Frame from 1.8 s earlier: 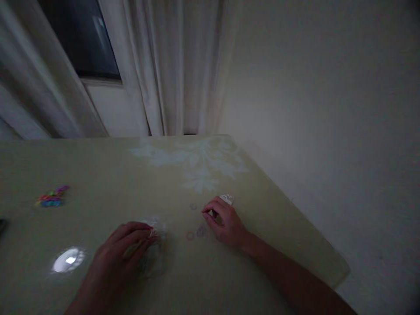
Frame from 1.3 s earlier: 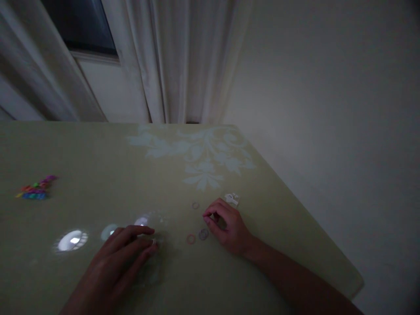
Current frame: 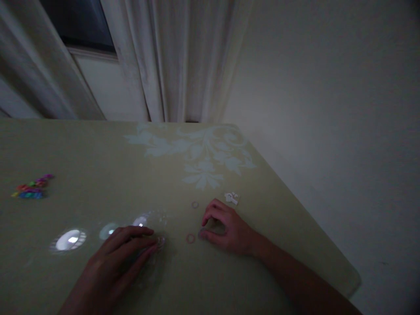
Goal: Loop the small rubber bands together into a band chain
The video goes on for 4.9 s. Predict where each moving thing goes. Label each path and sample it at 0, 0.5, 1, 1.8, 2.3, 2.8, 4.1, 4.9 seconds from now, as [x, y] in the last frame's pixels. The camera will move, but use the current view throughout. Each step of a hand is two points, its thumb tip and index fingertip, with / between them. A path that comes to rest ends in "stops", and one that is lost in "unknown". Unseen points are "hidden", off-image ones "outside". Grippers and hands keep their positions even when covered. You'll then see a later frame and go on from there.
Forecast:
small bunch of pink-purple rubber bands: [202, 234] [202, 237] [202, 236] [202, 234] [187, 266] [179, 272] hidden [161, 261]
purple rubber band: [195, 205] [195, 205] [195, 205] [195, 205] [195, 205] [195, 205] [199, 219] [197, 244]
left hand: [152, 253]/[157, 242] [151, 251]/[157, 232] [152, 249]/[157, 229] [163, 269]/[169, 230] [170, 275]/[175, 251] [179, 278]/[183, 278] [178, 269]/[174, 293] [170, 267]/[169, 270]
right hand: [201, 235]/[203, 228] [203, 241]/[203, 239] [203, 243]/[203, 238] [203, 236]/[203, 235] [189, 271]/[189, 270] [179, 288]/[181, 277] [196, 228]/[197, 229] [200, 245]/[199, 241]

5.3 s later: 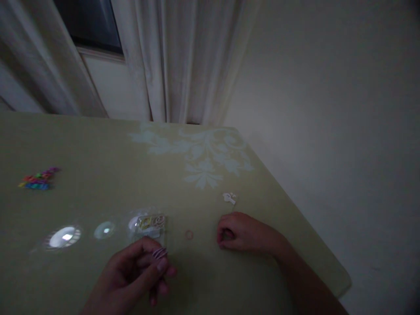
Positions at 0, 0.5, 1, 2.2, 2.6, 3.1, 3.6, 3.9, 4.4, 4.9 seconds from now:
small bunch of pink-purple rubber bands: [159, 253] [171, 259] [173, 260] [173, 257] [176, 261] [176, 266] [180, 270] [179, 267] hidden hidden
purple rubber band: [219, 242] [197, 260] [183, 268] hidden hidden hidden hidden hidden hidden hidden
pink rubber band: [189, 234] [189, 234] [189, 234] [190, 240] [183, 267] hidden hidden hidden hidden hidden
left hand: [171, 254]/[163, 265] [175, 265]/[180, 264] [181, 265]/[179, 274] [179, 261]/[181, 268] [184, 269]/[182, 273] [183, 271]/[182, 282] [184, 275]/[187, 287] [178, 276]/[182, 290] [148, 247]/[160, 238] [150, 243]/[160, 238]
right hand: [224, 246]/[221, 245] [198, 260]/[199, 257] [186, 271]/[187, 265] [192, 246]/[191, 245] [184, 281]/[184, 271] [187, 272]/[185, 267] [189, 271]/[182, 264] [189, 270]/[183, 263] [198, 243]/[193, 238] [222, 206]/[224, 189]

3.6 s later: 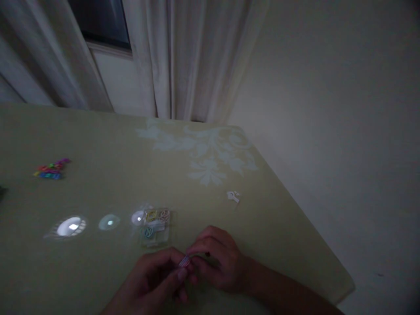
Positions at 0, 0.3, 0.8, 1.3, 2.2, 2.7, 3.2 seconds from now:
clear plastic compartment box: [156, 226] [156, 226] [156, 226] [156, 226] [158, 227] [176, 236] [184, 248]
clear lid with white label: [234, 197] [234, 197] [234, 197] [233, 197] [232, 196] [203, 230] [188, 239]
left hand: [189, 267]/[191, 279] [182, 268]/[185, 281] [153, 239]/[165, 231] [156, 235]/[164, 231] [160, 239]/[163, 235] [168, 249]/[172, 214] [174, 255]/[183, 223]
right hand: [193, 263]/[186, 256] [193, 263]/[188, 256] [201, 237]/[197, 232] [225, 204]/[227, 187] [224, 203]/[225, 188] [198, 250]/[196, 217] [182, 267]/[176, 232]

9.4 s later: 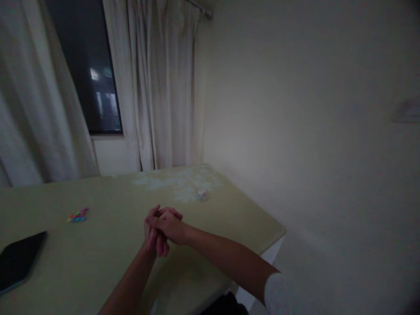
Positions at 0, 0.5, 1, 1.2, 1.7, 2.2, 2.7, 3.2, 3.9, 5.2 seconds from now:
clear plastic compartment box: [202, 196] [202, 196] [202, 196] [202, 196] [197, 201] [168, 228] [167, 233] [165, 233] [158, 227] [162, 232]
clear lid with white label: [202, 192] [202, 192] [202, 192] [202, 192] [196, 198] [171, 222] [170, 227] [171, 227] [200, 200] [207, 201]
right hand: [138, 223]/[150, 246] [171, 204]/[158, 226] [173, 207]/[162, 226] [188, 192]/[181, 196] [191, 203]/[191, 199] [167, 229]/[166, 225] [168, 246]/[165, 221] [168, 249]/[162, 221] [193, 206]/[198, 197] [159, 241]/[160, 222]

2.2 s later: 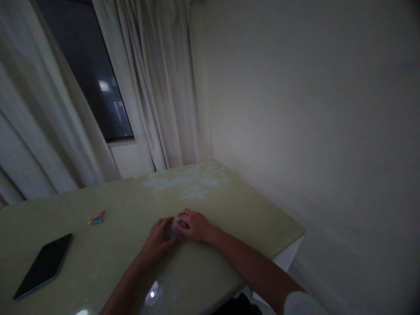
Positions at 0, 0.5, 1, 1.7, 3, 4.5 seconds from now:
clear plastic compartment box: [176, 227] [174, 232] [172, 234] [166, 227] [170, 231] [177, 224]
clear lid with white label: [178, 222] [177, 227] [176, 228] [207, 199] [213, 199] [213, 199]
left hand: [179, 237]/[175, 218] [177, 242]/[173, 225] [177, 242]/[174, 221] [170, 230]/[162, 212] [167, 234]/[178, 221] [183, 229]/[181, 224]
right hand: [175, 228]/[175, 224] [177, 245]/[173, 220] [176, 249]/[170, 220] [201, 204]/[206, 195] [170, 240]/[169, 221] [183, 227]/[179, 227]

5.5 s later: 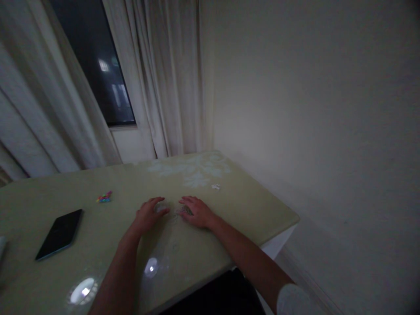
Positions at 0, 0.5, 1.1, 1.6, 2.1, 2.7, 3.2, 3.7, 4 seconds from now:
pile of assorted colored rubber bands: [178, 215] [178, 215] [187, 211] [185, 209] [186, 206] [188, 214] [188, 211] [188, 212] [188, 207]
left hand: [166, 207]/[163, 200] [176, 215]/[175, 210] [184, 211]/[183, 206] [187, 209]/[185, 208] [185, 205]/[184, 204] [180, 241]/[185, 206] [186, 216]/[186, 213] [181, 214]/[186, 215] [175, 214]/[180, 210]
right hand: [180, 215]/[177, 203] [184, 213]/[181, 209] [188, 210]/[188, 198] [187, 209]/[182, 209] [189, 203]/[184, 201] [194, 222]/[191, 201] [187, 214]/[186, 210] [187, 207]/[186, 207] [192, 205]/[187, 204]

